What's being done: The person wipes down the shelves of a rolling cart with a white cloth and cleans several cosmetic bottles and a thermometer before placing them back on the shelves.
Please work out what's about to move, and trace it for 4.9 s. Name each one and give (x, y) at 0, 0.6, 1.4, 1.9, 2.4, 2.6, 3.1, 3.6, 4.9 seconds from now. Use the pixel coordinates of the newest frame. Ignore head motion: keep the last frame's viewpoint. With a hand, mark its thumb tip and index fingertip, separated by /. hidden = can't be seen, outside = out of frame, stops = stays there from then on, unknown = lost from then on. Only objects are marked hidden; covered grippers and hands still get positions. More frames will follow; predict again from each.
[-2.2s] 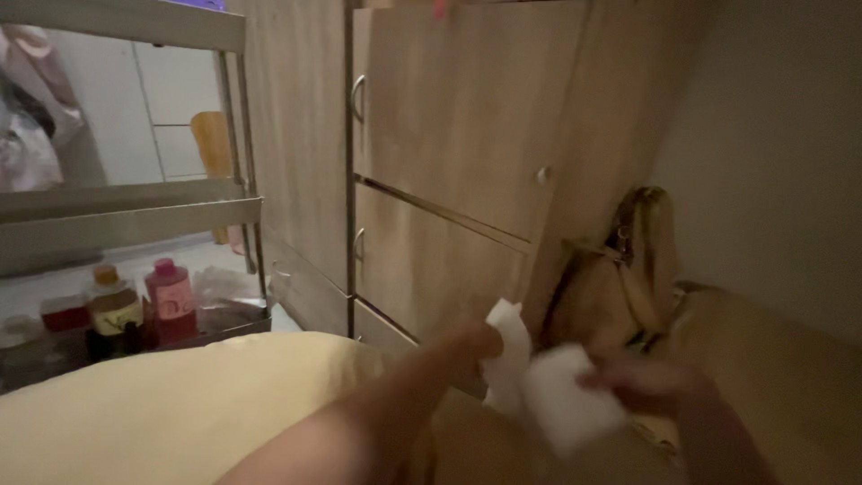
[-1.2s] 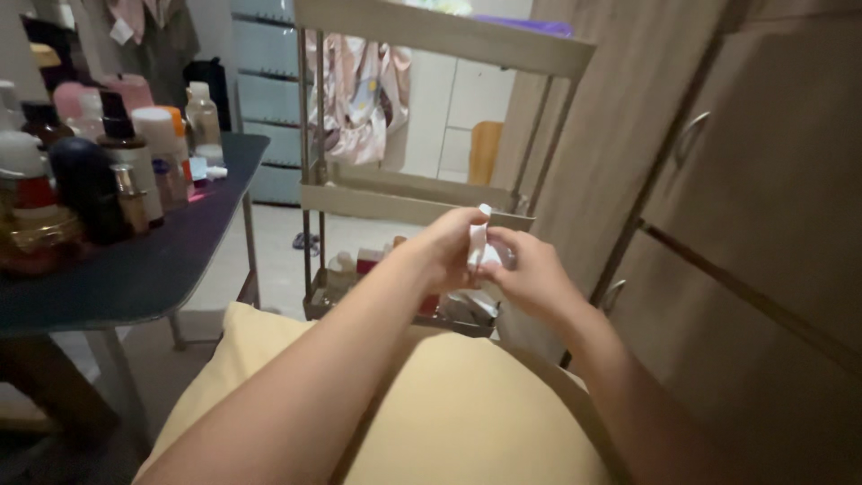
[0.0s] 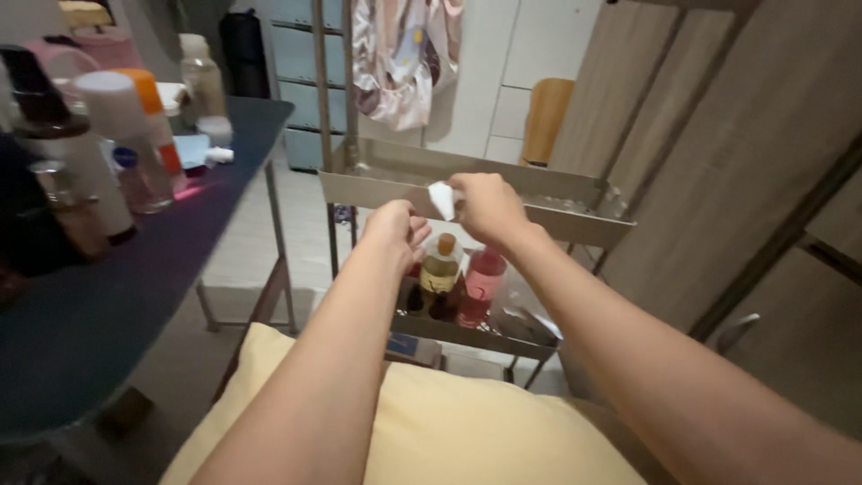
white cloth: (442, 199) (370, 186) (565, 183) (511, 177) (370, 156) (360, 157) (374, 146) (369, 167) (527, 205)
beige tiered rolling cart: (474, 209) (474, 209) (471, 190) (458, 183) (462, 187) (458, 187) (447, 188) (451, 189) (473, 193)
left hand: (410, 204)/(419, 205) (378, 218)/(387, 214) (369, 236)/(358, 222) (373, 202)/(325, 160) (378, 213)/(345, 161) (375, 218)/(344, 162) (374, 221)/(337, 164) (377, 223)/(344, 164) (327, 185)/(331, 202)
right hand: (460, 207)/(449, 190) (388, 199)/(381, 174) (580, 183)/(577, 171) (507, 188)/(518, 187) (379, 170)/(367, 165) (373, 173)/(349, 166) (407, 144)/(381, 146) (400, 180)/(373, 181) (517, 213)/(537, 194)

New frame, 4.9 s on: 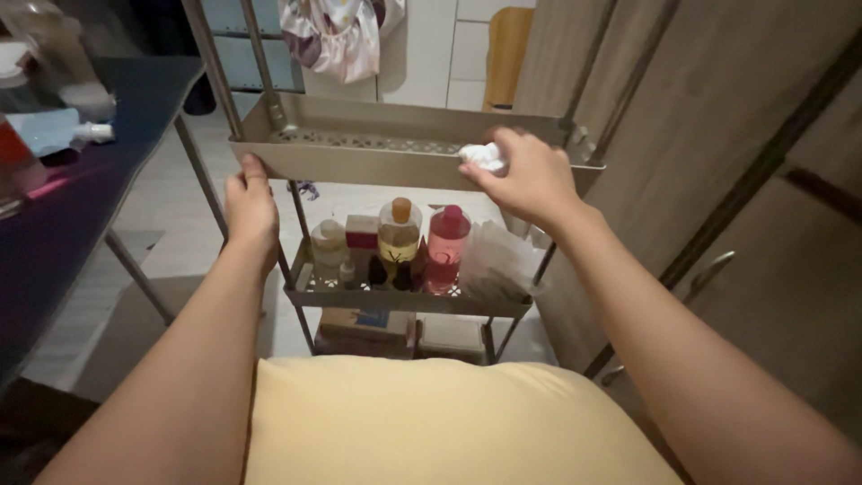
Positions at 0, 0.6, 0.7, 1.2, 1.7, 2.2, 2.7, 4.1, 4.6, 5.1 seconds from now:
white cloth: (482, 158) (476, 164) (478, 164) (478, 163) (475, 164) (474, 167) (478, 161) (408, 141) (465, 144) (476, 144)
left hand: (248, 156)/(261, 174) (240, 155)/(251, 168) (241, 156)/(250, 169) (241, 158)/(253, 175) (235, 159)/(247, 173) (230, 161)/(244, 173) (233, 158)/(240, 176) (361, 228)/(366, 145) (362, 230)/(370, 148) (362, 214)/(368, 149)
right hand: (471, 169)/(492, 144) (475, 173)/(476, 160) (478, 174)/(476, 161) (479, 172)/(475, 161) (472, 173)/(473, 158) (472, 176)/(472, 162) (469, 176)/(483, 167) (410, 144)/(416, 144) (483, 163)/(488, 153) (461, 151)/(466, 160)

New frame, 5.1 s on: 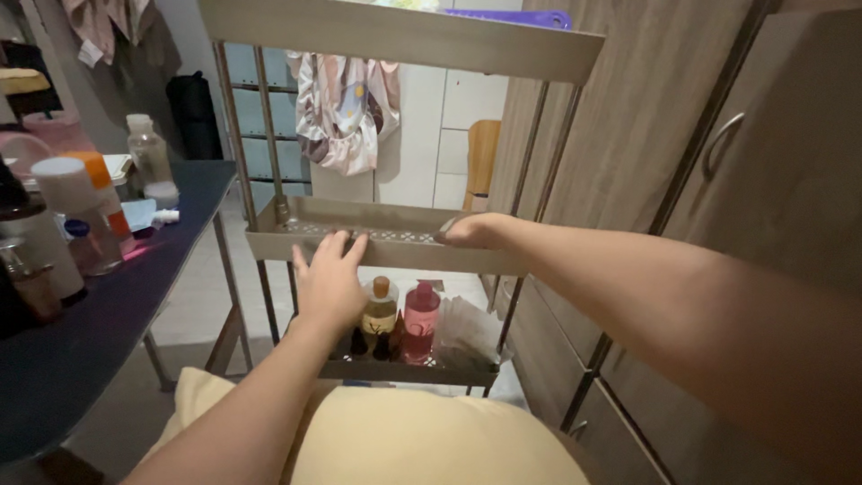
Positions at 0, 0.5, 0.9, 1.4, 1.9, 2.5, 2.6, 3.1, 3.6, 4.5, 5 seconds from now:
white cloth: (446, 230) (396, 227) (400, 226) (390, 223) (384, 219) (400, 231) (399, 229) (384, 220) (491, 243) (402, 229) (427, 237)
left hand: (356, 282)/(362, 236) (345, 261)/(363, 239) (373, 237)/(378, 230) (413, 237)/(399, 232) (387, 236)/(383, 236) (390, 232)/(375, 230) (387, 233)/(375, 230) (385, 232)/(375, 233) (374, 237)/(376, 231) (407, 243)/(371, 217) (407, 236)/(391, 242)
right hand: (434, 236)/(439, 242) (386, 234)/(405, 246) (415, 231)/(417, 229) (424, 240)/(429, 235) (424, 237)/(423, 237) (415, 244)/(399, 242) (414, 243)/(401, 241) (380, 237)/(378, 231) (467, 239)/(480, 242) (396, 225)/(400, 249) (434, 233)/(437, 232)

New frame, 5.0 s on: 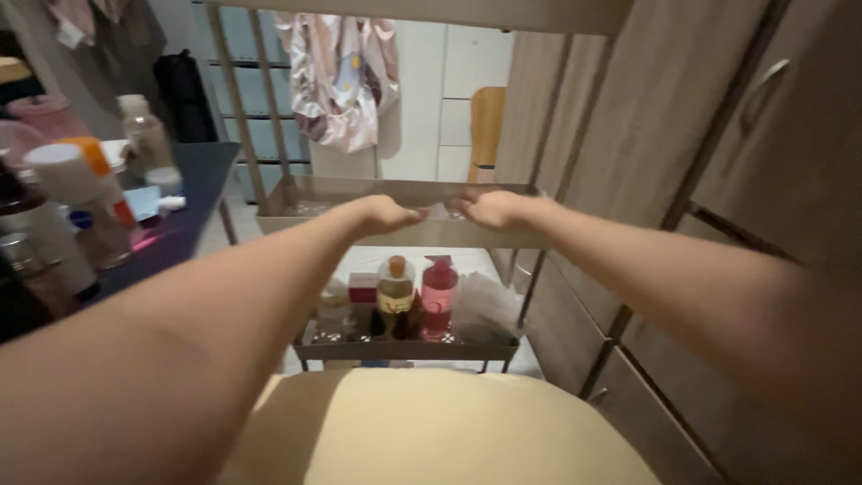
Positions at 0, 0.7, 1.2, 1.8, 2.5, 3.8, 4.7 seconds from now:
white cloth: (446, 210) hidden hidden hidden (462, 204) (472, 211) (440, 216)
beige tiered rolling cart: (401, 220) (423, 216) (419, 221) (411, 220) (409, 214) (407, 219) (406, 224)
left hand: (425, 210)/(407, 218) (487, 217)/(498, 213) (420, 217)/(412, 209) (379, 216)/(354, 211) (460, 213)/(440, 194) (426, 220)/(412, 212) (424, 222)/(404, 213)
right hand: (455, 206)/(456, 204) (501, 210)/(493, 200) (491, 214)/(484, 209) (489, 214)/(491, 211) (470, 201)/(474, 197) (482, 213)/(484, 217) (451, 222)/(453, 224)

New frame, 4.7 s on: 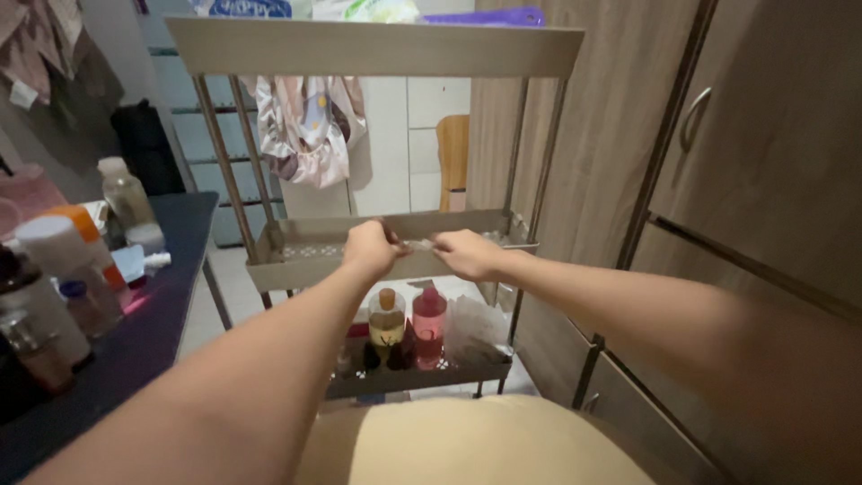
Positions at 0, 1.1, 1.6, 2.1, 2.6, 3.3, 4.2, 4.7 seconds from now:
white cloth: (423, 247) (482, 242) (462, 239) (490, 209) (490, 182) (464, 184) (485, 183) (473, 203)
white and blue digital thermometer: hidden hidden hidden hidden hidden (424, 216) (435, 184) (387, 194)
left hand: (408, 253)/(389, 246) (412, 252)/(395, 248) (411, 250)/(382, 249) (438, 244)/(433, 235) (469, 250)/(465, 240) (401, 221)/(395, 229) (373, 205)/(367, 205) (385, 186)/(395, 191)
right hand: (434, 251)/(436, 252) (480, 247)/(483, 249) (469, 242)/(476, 247) (513, 215)/(506, 203) (508, 200)/(504, 189) (465, 199)/(489, 173) (469, 188)/(464, 184) (463, 217)/(457, 201)

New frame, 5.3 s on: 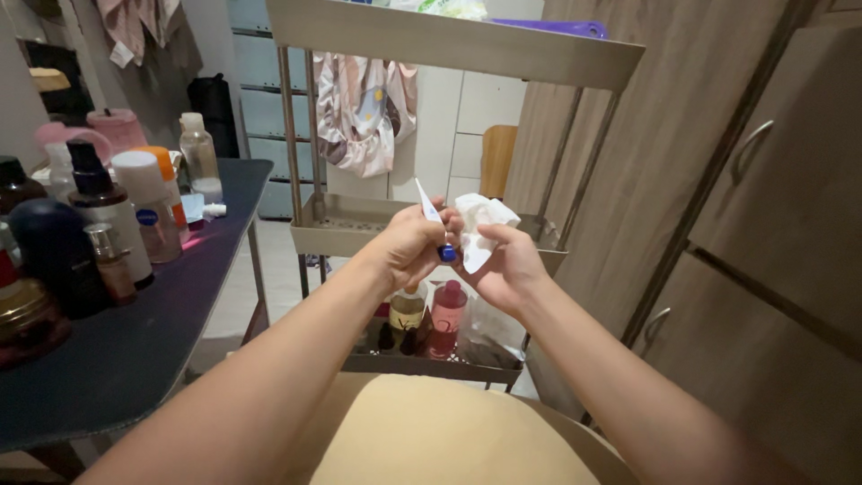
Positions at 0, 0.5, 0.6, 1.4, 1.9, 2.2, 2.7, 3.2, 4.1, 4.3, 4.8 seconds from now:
white cloth: (482, 226) (483, 228) (484, 231) (466, 244) (502, 241) (503, 233) (492, 250) (507, 255) (473, 263) (440, 277) (462, 267)
white and blue digital thermometer: (432, 220) (431, 221) (430, 224) (443, 264) (448, 256) (467, 270) (467, 278) (448, 263) (452, 290) (438, 272) (444, 293)
left hand: (446, 237)/(445, 200) (445, 236)/(440, 193) (446, 237)/(442, 196) (439, 267)/(429, 240) (439, 273)/(430, 249) (451, 277)/(453, 262) (460, 285)/(466, 272) (443, 277)/(449, 266) (447, 308)/(449, 301) (441, 305)/(445, 311) (445, 313)/(449, 322)
right hand: (481, 226)/(456, 211) (480, 229)/(463, 209) (480, 230)/(463, 211) (471, 224)/(445, 227) (514, 224)/(498, 223) (501, 217)/(488, 220) (496, 239)/(481, 240) (509, 261)/(503, 234) (475, 263)/(461, 260) (443, 280)/(431, 279) (462, 262)/(449, 266)

